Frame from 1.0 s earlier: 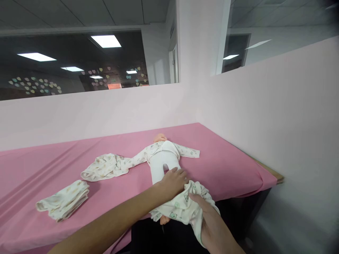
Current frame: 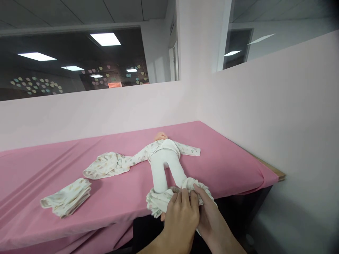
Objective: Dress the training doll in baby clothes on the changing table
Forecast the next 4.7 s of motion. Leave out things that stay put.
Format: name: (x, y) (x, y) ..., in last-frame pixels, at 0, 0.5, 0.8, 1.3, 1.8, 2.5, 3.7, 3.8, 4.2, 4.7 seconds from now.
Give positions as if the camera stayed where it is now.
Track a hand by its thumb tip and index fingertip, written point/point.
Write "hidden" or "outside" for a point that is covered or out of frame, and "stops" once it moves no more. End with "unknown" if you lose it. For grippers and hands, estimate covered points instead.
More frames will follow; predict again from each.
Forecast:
white baby pants with green print: (177, 197) (178, 195) (178, 193) (174, 190) (174, 193) (168, 190) (170, 188) (170, 188) (171, 181) (171, 182)
left hand: (187, 203)/(193, 193) (186, 191)/(190, 196) (186, 188)/(190, 187) (180, 182)/(183, 180) (172, 196)/(172, 187) (152, 169)/(151, 170) (154, 175)/(144, 179) (153, 178)/(143, 182) (151, 160)/(151, 167) (150, 163)/(148, 170)
right hand: (192, 184)/(189, 187) (192, 186)/(194, 192) (192, 190)/(194, 192) (194, 198)/(189, 190) (195, 185)/(192, 183) (173, 180)/(170, 177) (180, 165)/(182, 169) (181, 168)/(186, 171) (175, 153)/(179, 156) (178, 157)/(179, 160)

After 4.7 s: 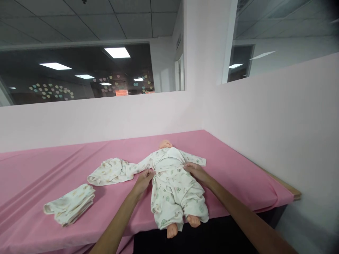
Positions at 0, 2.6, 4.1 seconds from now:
left hand: (156, 171)/(154, 179) (157, 148)/(167, 147) (156, 154)/(160, 154)
right hand: (185, 167)/(185, 170) (174, 159)/(173, 163) (156, 160)/(155, 159)

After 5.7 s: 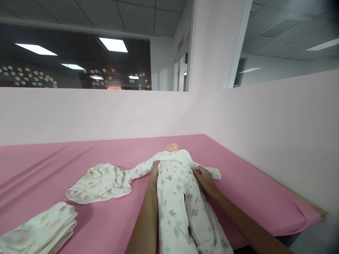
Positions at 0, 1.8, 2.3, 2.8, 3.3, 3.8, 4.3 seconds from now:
white baby pants with green print: (185, 208) hidden (179, 205) (174, 204) (169, 209) stops
white baby shirt with green print: (174, 157) (174, 157) (174, 157) (174, 157) (178, 162) (179, 169) (180, 171)

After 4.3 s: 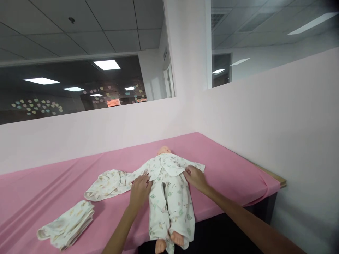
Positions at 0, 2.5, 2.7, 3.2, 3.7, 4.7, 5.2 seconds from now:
white baby shirt with green print: (164, 165) (166, 172) (165, 172) (163, 170) (165, 164) (161, 170) (162, 169)
left hand: (149, 182)/(149, 185) (158, 156)/(161, 155) (161, 155)/(163, 155) (158, 157)/(161, 157) (159, 155)/(161, 157) (156, 158)/(158, 159) (156, 159)/(158, 158)
right hand: (185, 171)/(188, 175) (164, 153)/(163, 155) (164, 152)/(164, 154) (164, 156)/(166, 154) (163, 155)/(165, 152) (161, 156)/(160, 156) (166, 158)/(163, 159)

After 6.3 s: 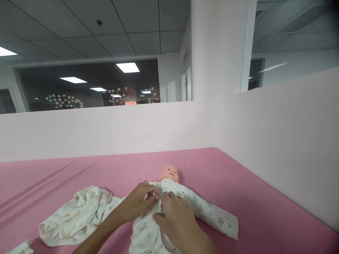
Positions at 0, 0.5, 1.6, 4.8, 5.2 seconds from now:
baby training doll: (162, 215) (162, 215) (162, 215) (168, 213) (168, 217)
white baby shirt with green print: (162, 215) (161, 215) (191, 212) (207, 215) (221, 217)
left hand: (157, 197)/(161, 201) (158, 210)/(160, 211) (114, 202)/(119, 202) (186, 202)/(187, 206) (183, 204)/(186, 201)
right hand: (162, 213)/(162, 209) (168, 209)/(164, 209) (228, 206)/(234, 213) (228, 207)/(233, 216) (266, 200)/(266, 211)

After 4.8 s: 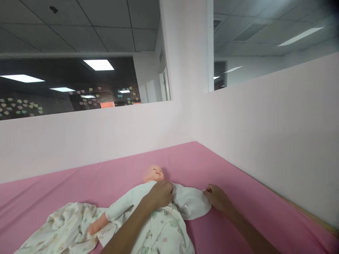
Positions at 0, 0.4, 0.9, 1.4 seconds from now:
baby training doll: (156, 210) (157, 212) (155, 213) (151, 214)
white baby shirt with green print: (190, 201) (201, 200) (201, 206) (198, 207)
left hand: (171, 195)/(172, 198) (169, 197)/(171, 194) (186, 202)/(188, 194) (186, 197)/(187, 188)
right hand: (204, 190)/(208, 196) (230, 178)/(231, 186) (190, 186)/(194, 190) (210, 188)/(210, 194)

